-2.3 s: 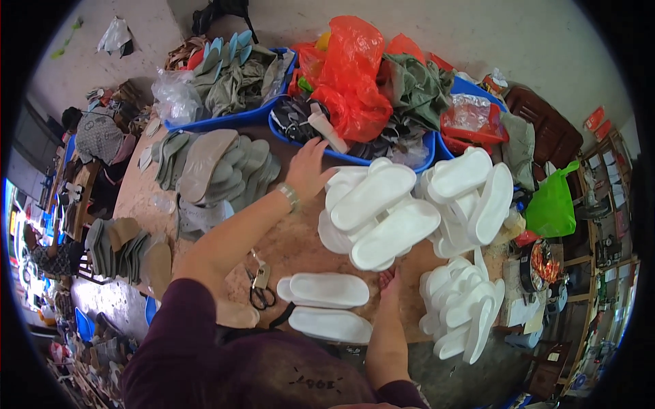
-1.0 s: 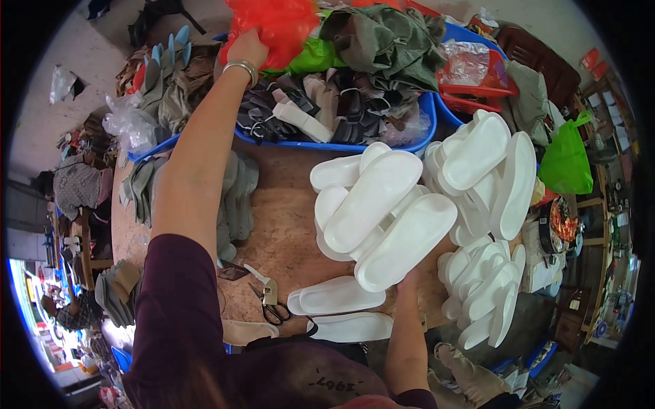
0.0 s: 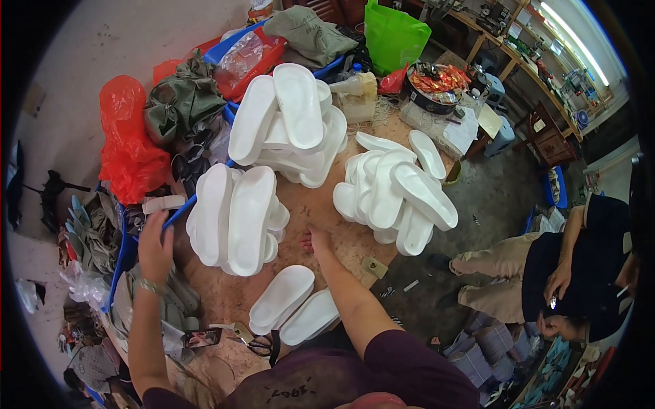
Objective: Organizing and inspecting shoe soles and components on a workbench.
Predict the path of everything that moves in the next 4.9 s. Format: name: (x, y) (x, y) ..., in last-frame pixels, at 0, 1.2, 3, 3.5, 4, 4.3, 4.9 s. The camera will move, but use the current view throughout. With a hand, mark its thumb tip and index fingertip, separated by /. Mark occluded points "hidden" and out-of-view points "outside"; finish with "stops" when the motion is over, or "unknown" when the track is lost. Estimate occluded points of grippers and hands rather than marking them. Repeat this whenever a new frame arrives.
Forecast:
left hand: (167, 232)/(163, 214) (289, 361)/(288, 360) outside outside outside outside outside
right hand: (310, 223)/(304, 233) (306, 225)/(303, 226) (283, 347)/(283, 337) (249, 327)/(252, 310) (254, 339)/(251, 322) (270, 376)/(247, 368) (268, 362)/(244, 355)

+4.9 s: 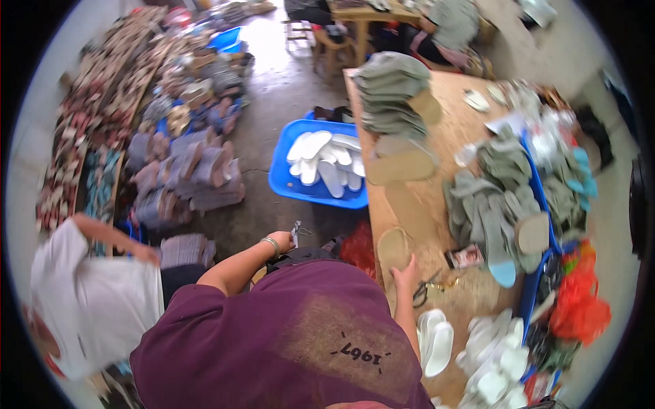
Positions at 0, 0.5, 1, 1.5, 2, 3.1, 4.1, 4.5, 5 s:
tan shoe sole with white edge: (394, 264) (398, 262) (398, 260) (398, 259) (294, 177) (159, 141) (194, 39) (191, 28) (178, 28)
left hand: (293, 246)/(289, 243) (281, 266)/(276, 264) (281, 263)/(277, 263) (274, 266)/(270, 264) (288, 193)/(289, 179) (161, 154)/(152, 150) (191, 56)/(187, 55) (189, 42)/(186, 43) (178, 42)/(176, 44)
right hand: (391, 269)/(412, 253) (404, 265)/(413, 255) (408, 264)/(415, 253) (408, 262)/(412, 258) (328, 189)/(333, 183) (184, 164)/(182, 160) (208, 53)/(209, 51) (204, 39)/(206, 38) (187, 38)/(188, 38)

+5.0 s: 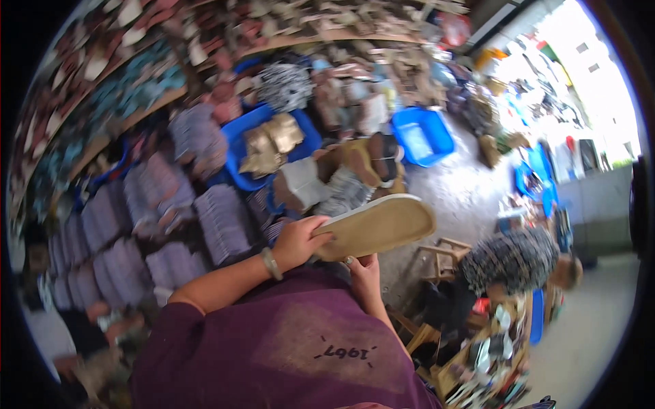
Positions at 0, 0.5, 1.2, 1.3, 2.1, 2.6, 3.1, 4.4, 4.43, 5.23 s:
tan shoe sole with white edge: (372, 227) (339, 171) (351, 180) (350, 173) (306, 241) (295, 247) (277, 266) (266, 261) (266, 261) (284, 258)
left hand: (330, 236)/(328, 220) (337, 205)/(328, 204) (335, 219)/(342, 229) (324, 232)/(333, 246) (313, 248)/(311, 247) (299, 254)/(300, 252) (231, 280)/(231, 276) (219, 269)/(227, 262) (219, 269)/(228, 262) (242, 262)/(244, 259)
right hand: (346, 258)/(355, 239) (349, 204)/(342, 189) (363, 198)/(356, 193) (361, 188)/(354, 184) (347, 248)/(332, 240) (332, 253)/(323, 244) (313, 258)/(298, 248) (294, 245)/(292, 243) (294, 245)/(292, 244) (313, 245)/(311, 240)

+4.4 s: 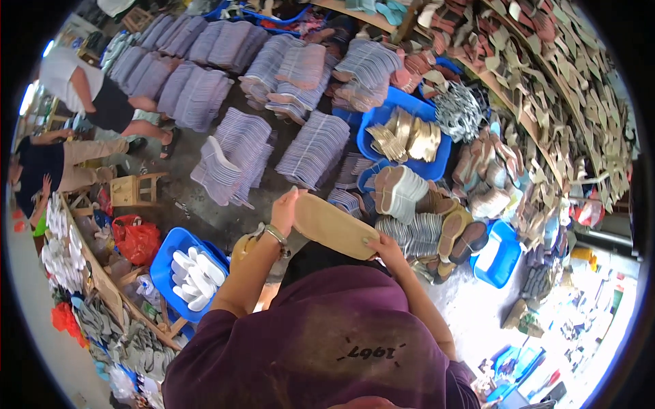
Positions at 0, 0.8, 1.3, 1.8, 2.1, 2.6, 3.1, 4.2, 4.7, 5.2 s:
tan shoe sole with white edge: (335, 227) (347, 239) (394, 262) (437, 308) (441, 316) (477, 309) (523, 322) (561, 294) (570, 281) (580, 271)
left hand: (294, 190)/(305, 192) (315, 204)/(318, 203) (362, 249)/(358, 245) (418, 299)/(416, 296) (430, 301)/(429, 299) (469, 301)/(468, 292) (532, 310)/(531, 306) (560, 297)/(558, 294) (570, 283)/(568, 281) (575, 282)/(574, 278)
right hand: (367, 242)/(365, 237) (377, 256)/(377, 249) (422, 270)/(423, 256) (453, 312)/(455, 300) (454, 324)/(456, 315) (486, 317)/(488, 308) (518, 336)/(521, 327) (555, 312)/(557, 306) (566, 295)/(565, 289) (576, 284)/(575, 280)

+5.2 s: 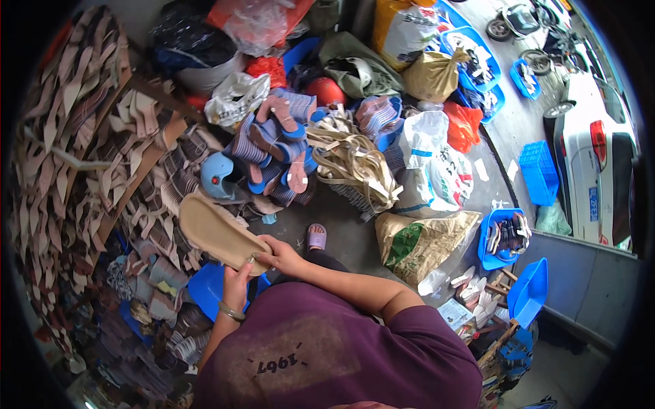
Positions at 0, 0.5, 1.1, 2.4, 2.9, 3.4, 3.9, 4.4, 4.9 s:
tan shoe sole with white edge: (223, 234) (215, 220) (197, 268) (239, 400) outside outside outside outside (144, 346)
left hand: (246, 262)/(244, 251) (238, 254)/(235, 240) (206, 296)/(204, 290) outside outside outside outside outside outside
right hand: (257, 256)/(256, 241) (249, 247)/(246, 230) (229, 297)/(218, 283) (233, 393)/(229, 389) outside outside outside/(194, 408) outside (152, 353)/(153, 349)

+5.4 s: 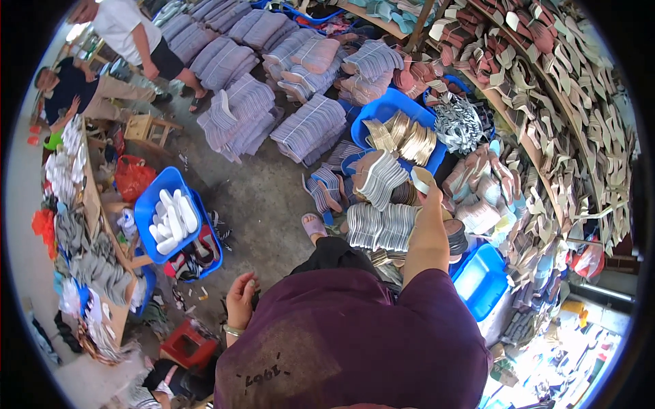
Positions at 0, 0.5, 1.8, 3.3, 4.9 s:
tan shoe sole with white edge: (423, 182) (412, 170) (223, 209) (232, 215) (244, 213)
left hand: (251, 284)/(252, 275) (246, 217)/(249, 208) (190, 225)/(188, 221) (192, 227)/(196, 227) (202, 223)/(207, 222)
right hand: (429, 180)/(429, 182) (371, 152)/(374, 135) (243, 172)/(239, 171) (257, 176)/(255, 177) (268, 184)/(265, 183)

